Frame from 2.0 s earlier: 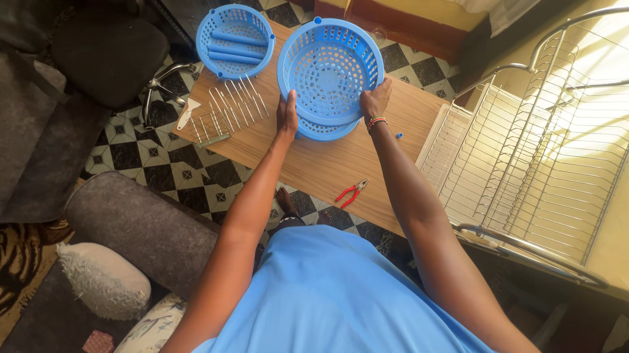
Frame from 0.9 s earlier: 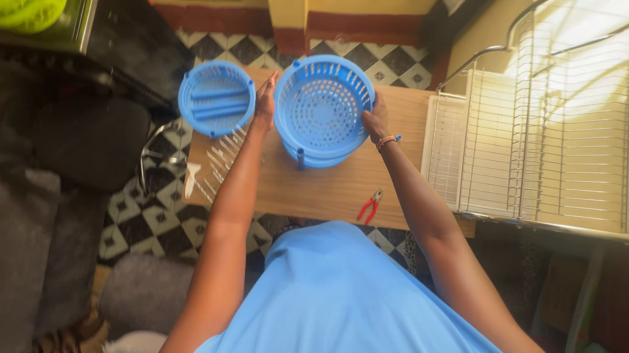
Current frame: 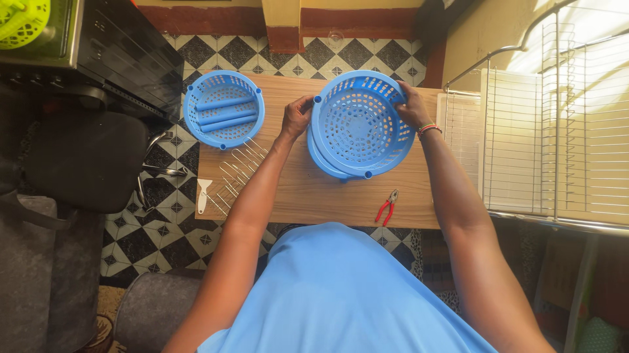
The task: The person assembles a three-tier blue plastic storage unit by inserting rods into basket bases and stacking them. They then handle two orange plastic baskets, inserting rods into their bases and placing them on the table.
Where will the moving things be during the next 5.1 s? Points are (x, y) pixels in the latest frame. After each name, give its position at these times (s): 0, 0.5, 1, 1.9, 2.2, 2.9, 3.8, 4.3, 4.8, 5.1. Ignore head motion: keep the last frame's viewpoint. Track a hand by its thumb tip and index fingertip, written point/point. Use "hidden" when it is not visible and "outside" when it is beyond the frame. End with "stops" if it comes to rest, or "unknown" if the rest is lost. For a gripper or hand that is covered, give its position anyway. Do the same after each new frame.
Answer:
blue perforated basket: (363, 124) (364, 127) (361, 129) (360, 133) (352, 120) (363, 135) (340, 118) stops
blue base basket with legs: (324, 165) (327, 169) (328, 176) (332, 180) (334, 170) (327, 151) stops
blue plastic rod: (224, 103) (224, 103) (224, 103) (224, 103) (224, 103) (224, 103) (224, 103) (224, 103) (215, 115) (214, 116)
blue plastic rod: (227, 115) (227, 115) (227, 115) (227, 115) (227, 115) (227, 115) (227, 115) (227, 115) (227, 115) (212, 121)
blue plastic rod: (229, 123) (229, 123) (229, 123) (229, 123) (229, 123) (229, 123) (229, 123) (229, 123) (216, 131) (213, 128)
left hand: (318, 106)/(317, 98) (319, 94)/(328, 104) (326, 93)/(328, 104) (331, 96)/(316, 91) (310, 132)/(293, 131) (323, 153)/(304, 144) (232, 173)/(228, 166) (203, 140)/(203, 135) (218, 123)/(224, 127) (222, 118)/(229, 122)
right hand: (396, 104)/(396, 82) (397, 106)/(394, 87) (392, 111)/(388, 96) (385, 109)/(388, 105) (387, 95)/(397, 78) (361, 159)/(375, 144) (273, 181)/(269, 170) (230, 134)/(227, 120) (232, 124)/(228, 109) (228, 124)/(227, 117)

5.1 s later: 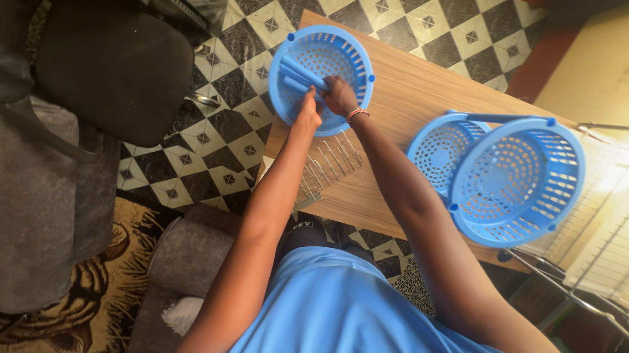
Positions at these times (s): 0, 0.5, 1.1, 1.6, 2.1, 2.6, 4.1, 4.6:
blue plastic rod: (307, 74) (372, 80) (494, 167) (449, 157) (459, 182) (532, 254) stops
blue plastic rod: (301, 78) (329, 84) (367, 140) (381, 161) (412, 162) (551, 241) (578, 206) (574, 202)
blue plastic rod: (298, 86) (322, 102) (358, 161) (372, 179) (394, 189) (511, 217) (578, 103) (574, 81)
left hand: (314, 78)/(318, 84) (325, 81)/(332, 83) (373, 145)/(369, 138) (385, 163)/(386, 156) (425, 188)/(418, 162) (520, 239)/(523, 217) (628, 60)/(572, 75) (618, 35)/(567, 62)
right hand: (320, 91)/(322, 80) (374, 85)/(356, 81) (496, 153)/(479, 168) (436, 149)/(435, 161) (441, 199)/(464, 155) (566, 249)/(570, 216) (576, 212)/(561, 222) (573, 205)/(563, 216)

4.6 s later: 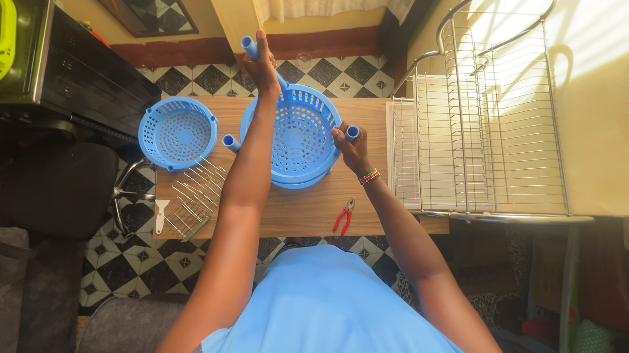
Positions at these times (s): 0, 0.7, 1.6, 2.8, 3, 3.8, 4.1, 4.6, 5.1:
blue perforated basket: (178, 133) (178, 133) (178, 133) (178, 133) (178, 133) (178, 133) (178, 133) (183, 137) (155, 125)
blue plastic rod: (234, 145) (234, 145) (234, 145) (238, 185) (215, 178) stops
blue plastic rod: (348, 131) (346, 135) (338, 127) (352, 164) (326, 160) stops
left hand: (261, 35)/(265, 58) (275, 38)/(277, 60) (287, 52)/(282, 59) (220, 159)/(235, 152) (192, 172)/(195, 156) (125, 192)/(125, 188) (151, 183)/(148, 176) (150, 167)/(144, 160) (102, 168)/(110, 157)
right hand: (334, 130)/(341, 142) (332, 134)/(338, 147) (324, 129)/(334, 140) (333, 151)/(339, 138) (380, 152)/(384, 136) (177, 176)/(175, 176) (205, 160)/(209, 153) (210, 142)/(212, 140) (192, 141)/(191, 132)

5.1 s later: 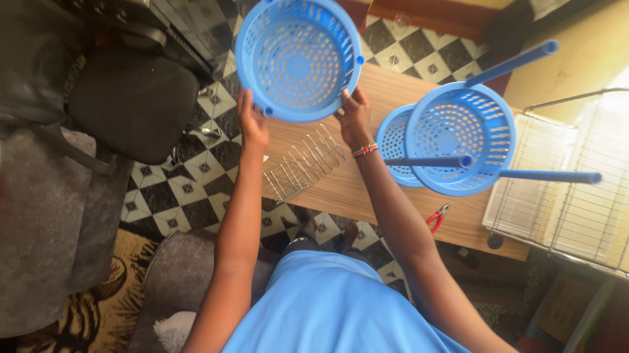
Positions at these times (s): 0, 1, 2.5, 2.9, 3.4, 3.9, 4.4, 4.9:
blue perforated basket: (299, 59) (434, 74) (521, 63) (522, 58) (526, 55) (518, 58) (525, 57) (510, 48)
left hand: (247, 94)/(246, 81) (360, 146)/(362, 107) (435, 101)/(433, 82) (436, 109)/(431, 89) (439, 114)/(438, 95) (433, 111)/(433, 92) (441, 110)/(438, 94) (452, 85)/(441, 74)
right hand: (344, 91)/(343, 81) (516, 174)/(521, 137) (561, 160)/(543, 134) (571, 151)/(545, 127) (579, 145)/(541, 121) (577, 147)/(544, 122) (577, 148)/(551, 127) (600, 141)/(579, 127)

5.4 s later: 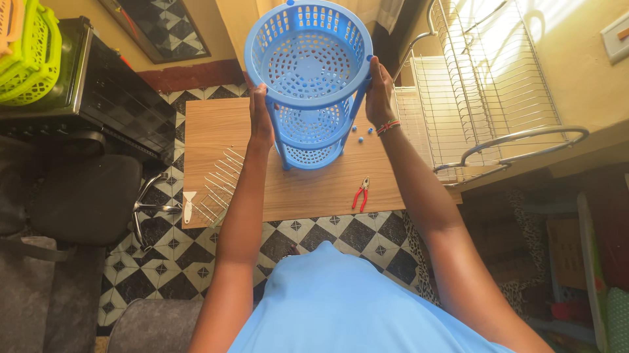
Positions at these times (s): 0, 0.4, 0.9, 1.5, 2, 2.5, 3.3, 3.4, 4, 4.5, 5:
blue perforated basket: (313, 122) (313, 122) (312, 128) (317, 125) (299, 124) (292, 114) (296, 96) (297, 97) (298, 99) (298, 112) (306, 122)
blue perforated basket: (309, 54) (310, 58) (306, 62) (311, 59) (296, 57) (283, 48) (274, 31) (274, 34) (273, 35) (274, 47) (289, 64)
blue base basket with legs: (312, 155) (312, 155) (312, 157) (319, 161) (307, 159) (300, 145) (307, 137) (310, 138) (311, 133) (314, 151) (315, 157)
blue plastic rod: (271, 116) (271, 116) (270, 125) (272, 123) (251, 105) hidden hidden hidden (255, 13) (256, 22) hidden
blue plastic rod: (359, 98) (359, 98) (355, 107) (374, 116) (349, 126) (300, 118) (262, 103) (260, 106) (260, 104) (255, 119) (269, 131)
blue plastic rod: (293, 21) (293, 21) (291, 27) (310, 30) (324, 19) (328, 21) (339, 53) (340, 56) (338, 63) (338, 76) (345, 85)
left hand: (260, 86)/(268, 81) (261, 89)/(269, 89) (255, 93)/(267, 101) (251, 91)/(262, 91) (218, 64)/(230, 57) (209, 36)/(218, 41) (225, 72)/(237, 66) (220, 69)/(235, 65) (220, 75)/(232, 67) (219, 78)/(233, 74) (269, 161)/(275, 158)
right hand: (376, 58)/(363, 64) (375, 65)/(370, 65) (373, 68)/(370, 57) (375, 67)/(369, 51) (346, 97)/(345, 92) (332, 110)/(324, 108) (345, 2)/(315, 20) (336, 7)/(312, 24) (326, 25)/(317, 42) (326, 29)/(315, 45) (358, 135)/(356, 127)

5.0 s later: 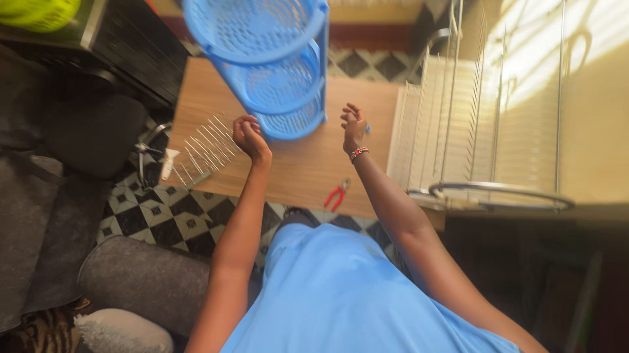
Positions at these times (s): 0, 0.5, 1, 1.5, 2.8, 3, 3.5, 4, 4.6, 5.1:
small blue end cap: (349, 108) (349, 108) (349, 108) (366, 137) (251, 51) (218, 52) (225, 59) (226, 61) (228, 46) (228, 46)
small blue end cap: (368, 128) (368, 128) (368, 128) (397, 111) (340, 14) (336, 15) (334, 19) (332, 15) outside outside
small blue end cap: (354, 120) (354, 120) (389, 119) hidden hidden hidden (208, 86) (193, 52) (175, 12) outside
left hand: (246, 122)/(252, 119) (332, 160)/(335, 158) (365, 147)/(365, 137) (364, 145)/(366, 144) (258, 51)/(250, 42) (222, 53)/(217, 43) (228, 61)/(219, 50) (229, 65)/(223, 53) (192, 9)/outside outside
right hand: (347, 112)/(347, 103) (375, 159)/(378, 152) (376, 153)/(375, 148) (383, 144)/(381, 144) (341, 5)/outside (338, 12)/outside (339, 23)/(336, 12) (335, 25)/(330, 12) (326, 11)/outside (324, 9)/outside

